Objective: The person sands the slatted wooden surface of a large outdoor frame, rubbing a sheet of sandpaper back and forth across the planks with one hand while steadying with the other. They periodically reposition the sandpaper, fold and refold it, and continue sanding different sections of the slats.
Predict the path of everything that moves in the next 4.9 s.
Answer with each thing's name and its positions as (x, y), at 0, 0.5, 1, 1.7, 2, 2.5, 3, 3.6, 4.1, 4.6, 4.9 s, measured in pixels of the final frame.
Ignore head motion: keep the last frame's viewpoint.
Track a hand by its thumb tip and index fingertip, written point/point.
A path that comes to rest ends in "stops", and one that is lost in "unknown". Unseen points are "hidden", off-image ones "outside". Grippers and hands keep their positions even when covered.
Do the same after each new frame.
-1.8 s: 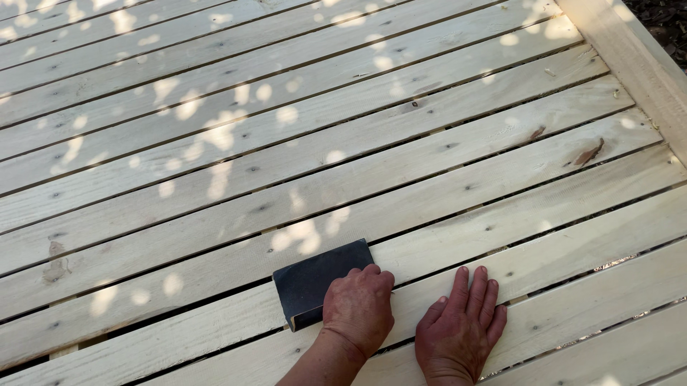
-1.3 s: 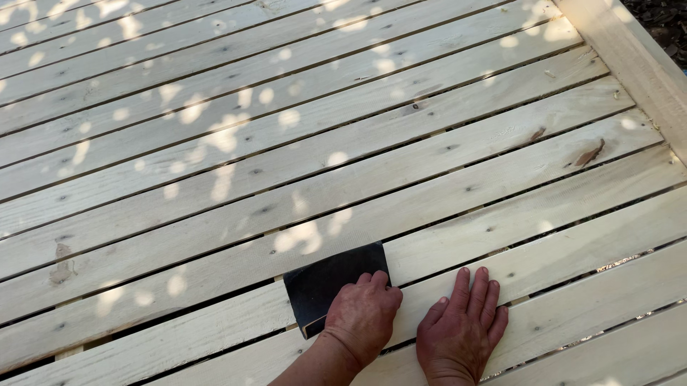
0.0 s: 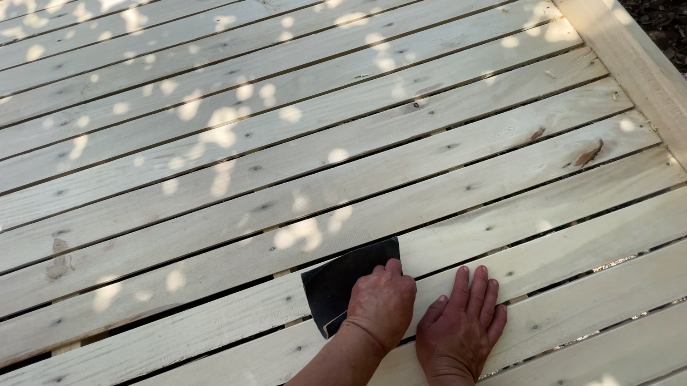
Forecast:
folded dark sandpaper sheet: (346, 278) (355, 273) (359, 272) (298, 293) (344, 276) (275, 301) (279, 298) (304, 292) (353, 274) (360, 273) (378, 294)
left hand: (393, 303)/(393, 300) (400, 301)/(401, 299) (404, 296)/(405, 296) (347, 311)/(353, 308) (389, 298)/(393, 298) (318, 323)/(326, 318) (320, 315)/(331, 313) (352, 313)/(358, 312) (404, 297)/(405, 286) (352, 318)/(292, 261) (347, 310)/(346, 292)
right hand: (442, 297)/(468, 268) (440, 297)/(467, 268) (443, 294)/(468, 266) (445, 279)/(453, 255) (444, 275)/(449, 254) (410, 286)/(395, 286) (435, 272)/(422, 259) (442, 272)/(440, 250) (427, 270)/(425, 239) (388, 295)/(408, 212) (404, 296)/(397, 275)

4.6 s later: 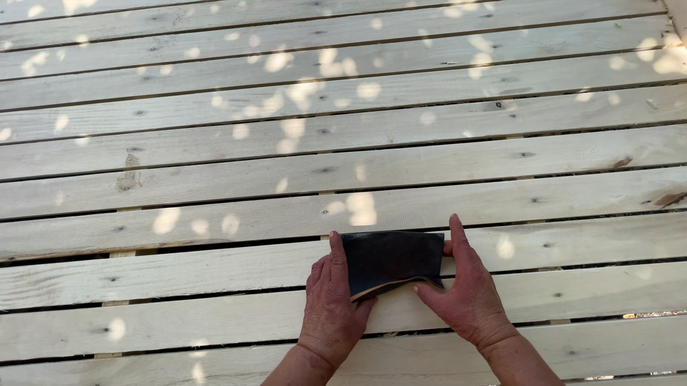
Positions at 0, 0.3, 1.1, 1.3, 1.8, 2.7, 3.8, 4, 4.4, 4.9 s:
folded dark sandpaper sheet: (393, 258) (404, 282) (375, 297) (430, 296) (372, 302) (403, 294) (393, 256) (384, 259) (379, 253) (375, 250)
left hand: (374, 299)/(331, 230) (370, 290)/(373, 273) (330, 300)/(339, 297) (377, 297)/(386, 297) (328, 313)/(342, 302) (360, 297)/(374, 285) (371, 259)/(366, 256) (367, 261)/(358, 257) (366, 265)/(362, 255) (358, 262)/(352, 252)
right hand: (415, 286)/(455, 211) (430, 291)/(426, 269) (412, 298)/(397, 280) (459, 300)/(446, 277) (409, 301)/(396, 280) (443, 298)/(430, 272) (413, 268)/(421, 254) (405, 272)/(417, 259) (402, 272)/(415, 254) (397, 273)/(406, 259)

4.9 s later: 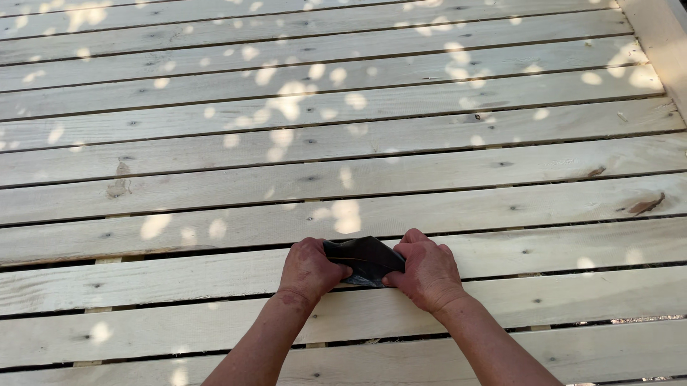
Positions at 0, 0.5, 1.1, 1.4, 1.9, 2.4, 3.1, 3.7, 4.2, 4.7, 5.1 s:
folded dark sandpaper sheet: (364, 259) (352, 263) (349, 259) (399, 252) (369, 256) (348, 295) (376, 313) (368, 312) (366, 312) (367, 307) (364, 279)
left hand: (347, 272)/(342, 262) (336, 267)/(332, 257) (334, 264)/(329, 258) (376, 255)/(371, 249) (351, 258)/(347, 253) (320, 294)/(323, 289) (327, 323)/(347, 304) (319, 325)/(343, 301) (321, 326)/(342, 300) (331, 319)/(341, 295) (330, 289)/(331, 283)
right hand: (385, 282)/(395, 269) (370, 284)/(383, 274) (370, 282)/(382, 270) (410, 276)/(423, 262) (387, 278)/(399, 265) (379, 303)/(380, 290) (418, 317)/(411, 290) (402, 290)/(406, 293) (405, 292)/(407, 288) (401, 280)/(403, 281) (391, 259)/(398, 267)

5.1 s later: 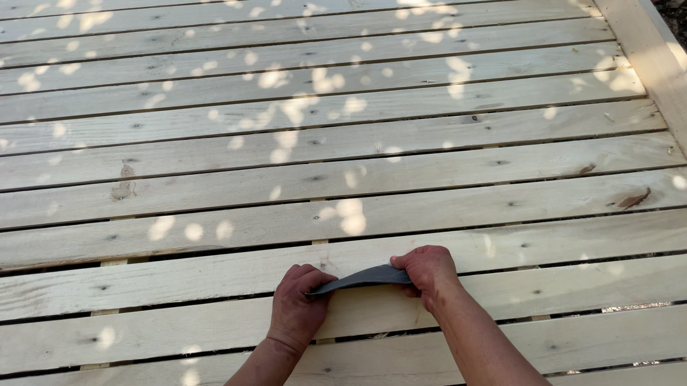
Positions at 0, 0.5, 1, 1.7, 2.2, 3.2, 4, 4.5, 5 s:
folded dark sandpaper sheet: (365, 279) (301, 232) (301, 230) (308, 228) stops
left hand: (332, 289)/(333, 283) (305, 264)/(268, 239) (300, 256)/(264, 236) (306, 255)/(277, 236) (308, 253)/(279, 235) (314, 255)/(284, 235) (311, 255)/(282, 236) stops
right hand: (391, 259)/(399, 267) (414, 281)/(412, 264) (406, 280)/(409, 282) (410, 276)/(413, 276) (412, 282)/(413, 277) (404, 276)/(404, 275) (409, 281)/(409, 286) (397, 282)/(402, 286) (397, 280)/(401, 286)

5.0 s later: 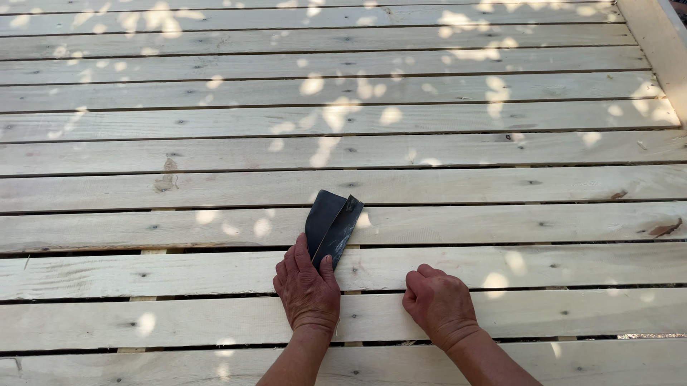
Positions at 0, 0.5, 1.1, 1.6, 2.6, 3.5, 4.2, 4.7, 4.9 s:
folded dark sandpaper sheet: (332, 229) (333, 230) (333, 230) (333, 230) (336, 230) (331, 224) (313, 281) (358, 283) (265, 284)
left hand: (328, 256)/(301, 235) (330, 258)/(303, 237) (329, 258)/(302, 237) (329, 258)/(302, 237) (331, 259)/(305, 237) (341, 249)/(322, 217) (320, 315)/(337, 307) (366, 321)/(372, 320) (292, 318)/(309, 311)
right hand: (415, 288)/(419, 295) (434, 285)/(435, 284) (412, 294)/(410, 292) (417, 292)/(418, 291) (384, 286)/(388, 292) (428, 309)/(449, 286) (435, 315)/(456, 291) stops

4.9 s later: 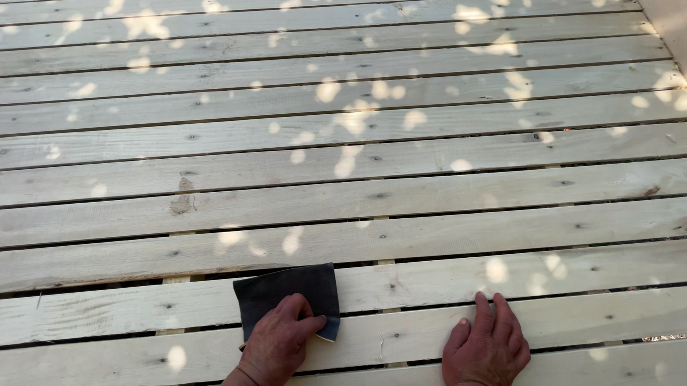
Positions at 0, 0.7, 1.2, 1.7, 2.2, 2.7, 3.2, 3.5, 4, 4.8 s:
folded dark sandpaper sheet: (286, 298) (297, 293) (295, 292) (327, 289) (431, 284) (462, 282) (427, 284) (391, 285) (496, 276) (366, 286)
left hand: (316, 332)/(333, 324) (327, 323)/(343, 319) (324, 318)/(339, 316) (351, 313)/(364, 311) (441, 315)/(455, 313) (483, 316)/(490, 314) (453, 318)/(461, 315) (415, 316)/(428, 310) (521, 313)/(528, 307) (389, 317)/(403, 308)
right hand: (463, 322)/(482, 296) (463, 321)/(485, 297) (460, 324)/(481, 297) (485, 322)/(498, 291) (510, 326)/(524, 294) (499, 323)/(522, 295) (493, 324)/(517, 295) (536, 323)/(551, 295) (538, 327)/(567, 304) (551, 326)/(568, 298)

